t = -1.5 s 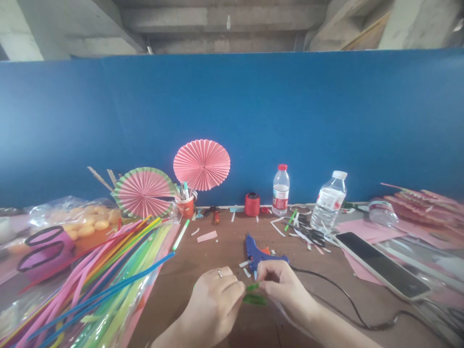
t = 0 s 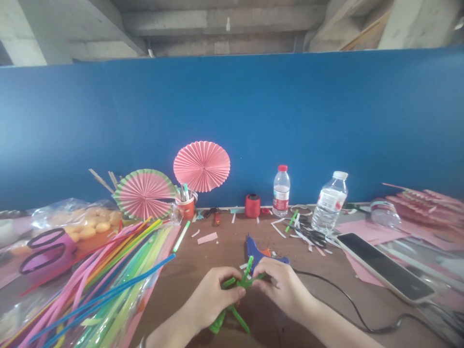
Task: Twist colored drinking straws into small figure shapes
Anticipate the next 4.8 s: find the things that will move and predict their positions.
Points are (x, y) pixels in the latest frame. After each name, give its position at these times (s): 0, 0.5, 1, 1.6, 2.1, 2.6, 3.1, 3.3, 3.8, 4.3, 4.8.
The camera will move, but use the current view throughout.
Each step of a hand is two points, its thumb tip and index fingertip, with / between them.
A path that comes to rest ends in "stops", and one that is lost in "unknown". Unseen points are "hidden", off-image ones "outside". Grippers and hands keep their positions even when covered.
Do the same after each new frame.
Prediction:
green twisted pipe-cleaner figure: (231, 295) (235, 290) (230, 306) (235, 290) (228, 306) (237, 289) (229, 298) (232, 290) (228, 301) (231, 286) (224, 306)
left hand: (244, 291)/(247, 289) (239, 288)/(239, 296) (242, 292)/(240, 291) (236, 288)/(242, 295) (242, 294)/(240, 294) (232, 289)/(239, 295) (241, 283)/(237, 297) (241, 286)/(238, 297) (242, 290)/(237, 297) (235, 287)/(239, 294) (247, 288)/(245, 294)
right hand: (254, 282)/(254, 283) (256, 279)/(249, 283) (253, 298)/(249, 285) (249, 277)/(253, 293) (253, 296)/(247, 283) (249, 281)/(255, 294) (261, 284)/(249, 278) (254, 283)/(258, 295) (258, 307)/(249, 277) (250, 278)/(253, 285) (252, 284)/(248, 286)

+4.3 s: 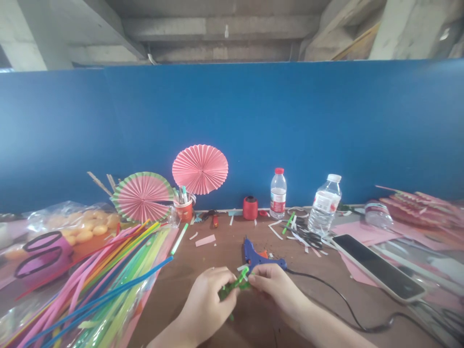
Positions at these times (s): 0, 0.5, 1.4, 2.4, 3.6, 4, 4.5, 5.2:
green twisted pipe-cleaner figure: (229, 289) (222, 309) (226, 298) (228, 294) (230, 287) (229, 283) (229, 304) (225, 303)
left hand: (233, 290)/(236, 296) (244, 290)/(242, 297) (243, 289)/(238, 296) (238, 291)/(237, 304) (240, 289)/(235, 296) (238, 282)/(234, 291) (248, 286)/(250, 284) (240, 277)/(241, 273)
right hand: (248, 280)/(251, 287) (249, 286)/(246, 289) (252, 292)/(247, 293) (257, 291)/(258, 296) (253, 287)/(253, 296) (250, 278)/(248, 285) (245, 274)/(246, 277) (279, 236)/(278, 251)

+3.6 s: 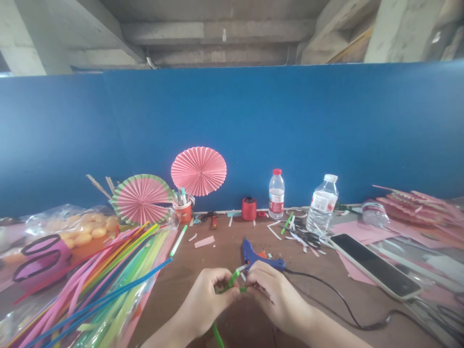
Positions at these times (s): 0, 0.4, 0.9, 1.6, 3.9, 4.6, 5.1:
green twisted pipe-cleaner figure: (229, 288) (228, 284) (228, 305) (224, 304) (217, 318) (207, 324) (210, 334)
long green pipe cleaner: hidden hidden hidden hidden (112, 241) (191, 288) (263, 287)
left hand: (239, 290)/(235, 296) (237, 283)/(234, 292) (247, 287)/(249, 284) (239, 277)/(240, 273) (136, 211)/(134, 213) (197, 243)/(195, 228) (237, 298)/(230, 286)
right hand: (252, 287)/(252, 297) (249, 279)/(247, 285) (244, 274)/(245, 278) (277, 236)/(277, 251) (232, 290)/(237, 294) (232, 288)/(228, 283) (262, 251)/(258, 263)

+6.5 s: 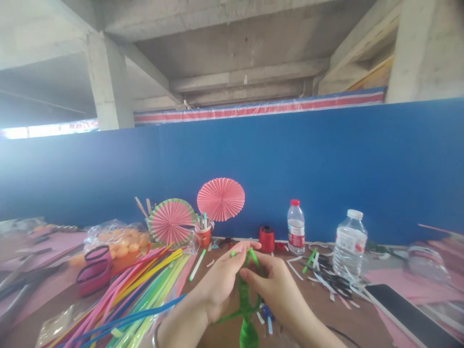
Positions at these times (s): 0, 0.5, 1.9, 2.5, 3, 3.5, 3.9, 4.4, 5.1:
green twisted pipe-cleaner figure: (245, 304) (254, 278) (256, 273) (258, 276) (259, 285) (259, 283) (257, 277) (260, 271) (260, 278)
long green pipe cleaner: (257, 264) (283, 286) (266, 254) (268, 257) (325, 305) (289, 265) (327, 253) (287, 253) (282, 255)
left hand: (244, 246)/(257, 244) (262, 262)/(261, 257) (260, 252)/(258, 253) (261, 250)/(263, 251) (271, 266)/(271, 268) (275, 275)/(272, 277) (274, 267)/(269, 264) (270, 259)/(269, 260) (260, 267)/(265, 271)
right hand: (244, 274)/(240, 270) (263, 245)/(263, 252) (271, 251)/(268, 259) (270, 255)/(265, 260) (278, 254)/(272, 262) (286, 263)/(282, 270) (280, 261)/(276, 266) (285, 256)/(281, 262) (283, 259)/(280, 267)

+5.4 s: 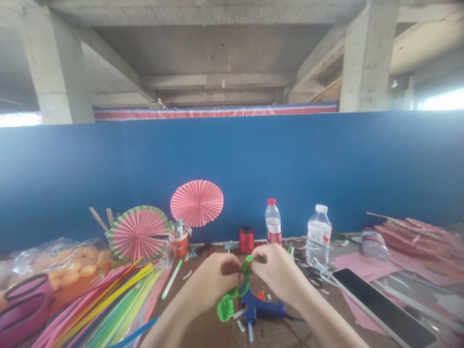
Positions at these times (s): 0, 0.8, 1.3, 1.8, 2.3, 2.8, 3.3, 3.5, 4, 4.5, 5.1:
green twisted pipe-cleaner figure: (237, 289) (243, 301) (239, 277) (241, 275) (239, 273) (242, 288) (245, 310) (245, 305) (247, 294) (249, 294) (247, 283)
long green pipe cleaner: (289, 251) (286, 238) (290, 263) (288, 255) (287, 255) (257, 263) (311, 268) (305, 274) (285, 249) (288, 250) (255, 254)
left hand: (241, 277)/(244, 279) (252, 277)/(251, 282) (237, 259)/(238, 264) (240, 251)/(240, 256) (238, 253)/(243, 256) (245, 266)/(247, 271) (249, 292)/(248, 296) (248, 284)/(246, 288) (250, 273)/(247, 272) (251, 271)/(249, 270) (245, 260)/(241, 254)
right hand: (256, 265)/(254, 273) (252, 260)/(254, 272) (245, 259)/(239, 267) (249, 257)/(244, 262) (247, 259)/(244, 261) (250, 262)/(249, 270) (263, 271)/(265, 279) (263, 271)/(264, 286) (252, 268)/(253, 278) (254, 263)/(250, 271) (252, 249)/(244, 250)

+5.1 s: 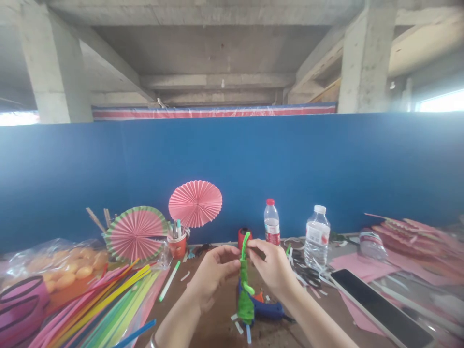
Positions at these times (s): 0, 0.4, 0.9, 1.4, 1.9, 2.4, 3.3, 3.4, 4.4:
green twisted pipe-cleaner figure: (245, 285) (239, 281) (239, 279) (239, 279) (238, 279) (237, 274) (236, 279) (236, 283) (240, 268)
long green pipe cleaner: (254, 255) (246, 255) (294, 276) (295, 275) (292, 266) (247, 253) (245, 257) (244, 260) (241, 253)
right hand: (250, 250)/(243, 251) (250, 251)/(243, 250) (247, 254)/(240, 252) (249, 253)/(244, 253) (254, 252)/(243, 259) (249, 254)/(242, 256) (247, 258)/(238, 256) (248, 261)/(239, 261) (246, 253)/(243, 259)

